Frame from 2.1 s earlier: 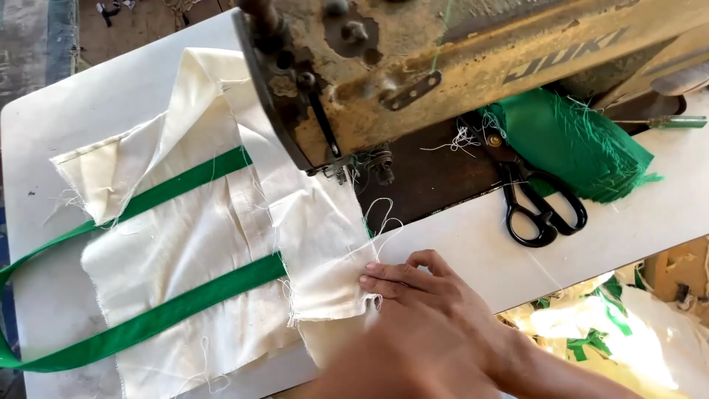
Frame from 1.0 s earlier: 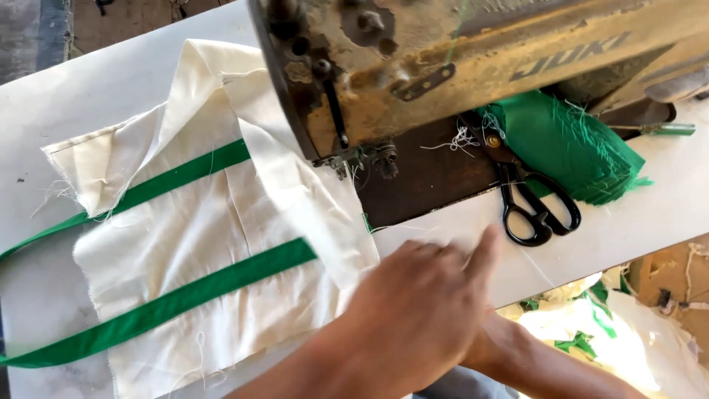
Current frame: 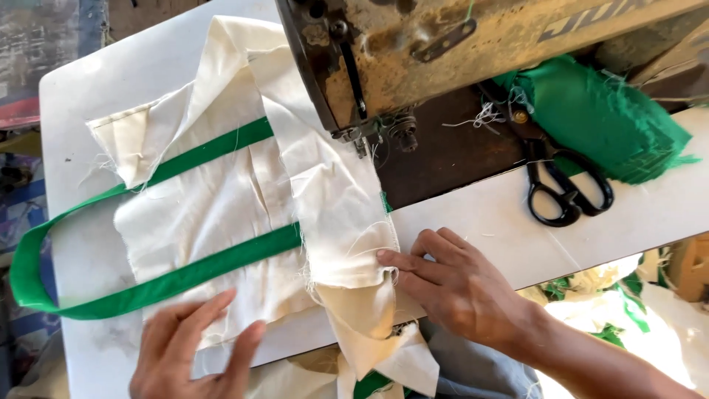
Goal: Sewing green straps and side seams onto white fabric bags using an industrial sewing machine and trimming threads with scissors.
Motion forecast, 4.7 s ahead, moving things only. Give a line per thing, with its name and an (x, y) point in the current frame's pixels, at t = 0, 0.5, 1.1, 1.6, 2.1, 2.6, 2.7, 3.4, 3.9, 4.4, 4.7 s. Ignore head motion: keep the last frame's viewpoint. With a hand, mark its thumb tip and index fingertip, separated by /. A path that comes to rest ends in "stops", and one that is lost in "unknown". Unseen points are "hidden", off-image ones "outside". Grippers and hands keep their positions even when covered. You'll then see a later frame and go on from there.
white fabric bag with green straps: (249, 196) (250, 190) (248, 159) (238, 146) (233, 142) (242, 135) (239, 130) (228, 118) (227, 119) (226, 112) (213, 115)
left hand: (259, 316)/(227, 293) (368, 232)/(376, 222) (360, 205)/(369, 194) (350, 178)/(355, 171) (365, 210)/(368, 204) (373, 222)/(378, 217) (386, 228)/(383, 230) (354, 178)/(355, 170) (355, 168)/(346, 159) (365, 173)/(365, 177) (366, 180)/(360, 178)
right hand: (404, 275)/(411, 285) (401, 276)/(396, 278) (398, 254)/(400, 263) (382, 211)/(375, 226) (402, 261)/(385, 221) (401, 269)/(379, 220) (397, 266)/(385, 218) (392, 228)/(380, 202) (390, 245)/(383, 199) (389, 247)/(378, 198) (394, 217)/(378, 203)

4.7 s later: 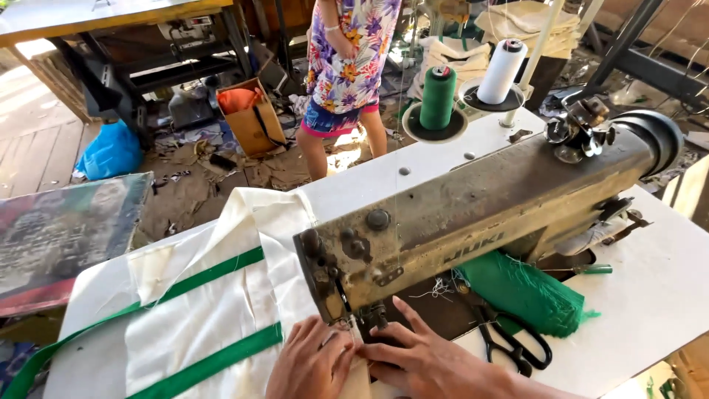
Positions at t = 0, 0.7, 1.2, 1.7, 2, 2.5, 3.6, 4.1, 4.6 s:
white fabric bag with green straps: (233, 305) (243, 308) (243, 304) (232, 314) (222, 319) (231, 320) (237, 324) stops
black scissors: (496, 327) (496, 327) (496, 327) (496, 327) (496, 327) (495, 331) outside outside outside
left hand: (354, 348)/(348, 347) (352, 360)/(352, 354) (351, 357)/(352, 351) (353, 367)/(349, 366) stops
right hand: (380, 384)/(365, 371) outside/(364, 372) (367, 373)/(370, 336) (358, 367)/(353, 324) (380, 363)/(375, 324) (503, 352)/(500, 312) outside outside outside

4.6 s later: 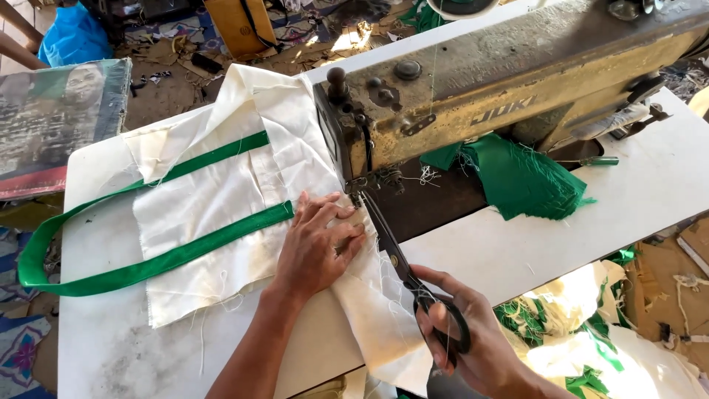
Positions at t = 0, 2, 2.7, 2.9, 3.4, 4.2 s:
white fabric bag with green straps: (249, 188) (262, 189) (263, 191) (259, 188) stops
black scissors: (413, 283) (495, 196) stops
right hand: (436, 307)/(409, 271) (381, 260)/(365, 233) (403, 284)/(369, 237) (403, 285)/(378, 251) (401, 277)/(385, 241) (402, 281)/(377, 231)

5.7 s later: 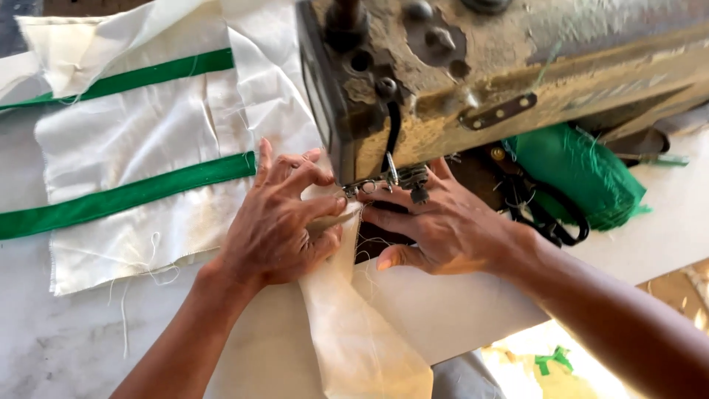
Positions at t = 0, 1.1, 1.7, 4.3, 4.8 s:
white fabric bag with green straps: (205, 127) (211, 112) (217, 120) (199, 196) (255, 325)
left hand: (331, 228)/(342, 214) (341, 222)/(346, 202) (345, 232)/(351, 209) (213, 246)/(161, 222) (344, 317)/(302, 320)
right hand: (380, 264)/(356, 212) (582, 208)/(664, 128) (581, 210)/(628, 144) unknown

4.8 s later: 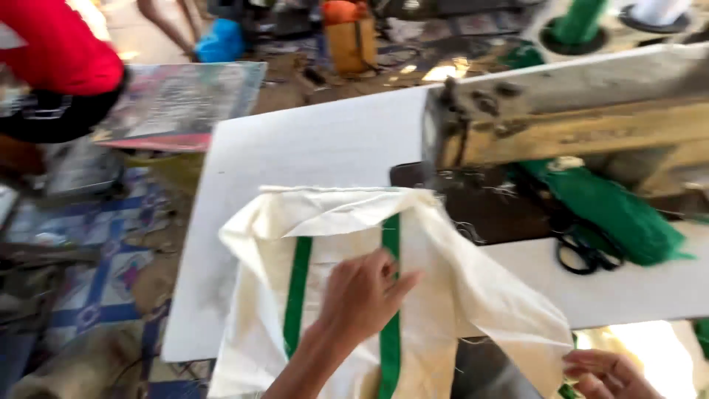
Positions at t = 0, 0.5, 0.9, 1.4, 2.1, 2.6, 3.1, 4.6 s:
white fabric bag with green straps: (349, 283) (352, 268) (345, 267) (339, 271) (349, 287) (345, 280) (344, 279) (346, 262)
left hand: (412, 272)/(384, 274) (389, 189)/(398, 185) (393, 195)/(394, 181) (411, 202)/(405, 196) (404, 232)/(388, 192) (393, 253)/(377, 205) (366, 208)/(395, 181) (377, 200)/(397, 193)
right hand: (584, 369)/(579, 353) (577, 366)/(589, 377) (363, 370)/(377, 389) (420, 380)/(421, 387) outside/(431, 395) outside (440, 390)/(450, 361) (448, 351)/(432, 342)

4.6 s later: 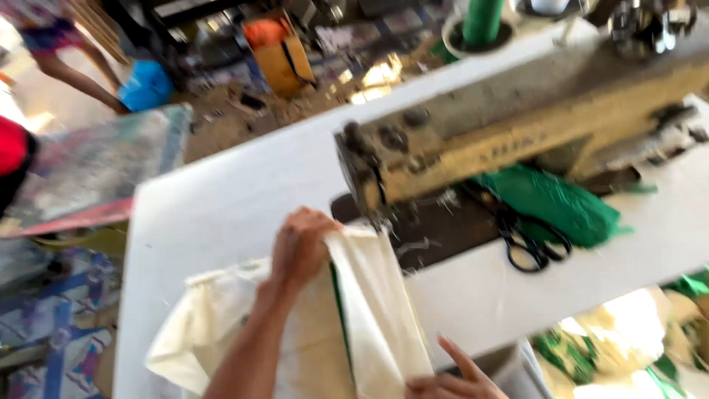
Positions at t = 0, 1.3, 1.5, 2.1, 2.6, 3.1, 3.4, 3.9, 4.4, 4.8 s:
white fabric bag with green straps: (299, 327) (303, 333) (298, 329) (292, 320) (292, 297) (307, 349) (310, 379) (311, 384) outside outside
left hand: (323, 243)/(342, 230) (341, 249)/(354, 236) (378, 273)/(379, 257) (376, 275)/(370, 254) (376, 253)/(376, 233) outside/(404, 397) outside/(363, 364) outside outside outside
right hand: outside outside/(416, 394) (439, 345)/(418, 355) (391, 300)/(387, 224) (396, 305)/(379, 252) outside outside/(372, 384) outside outside outside

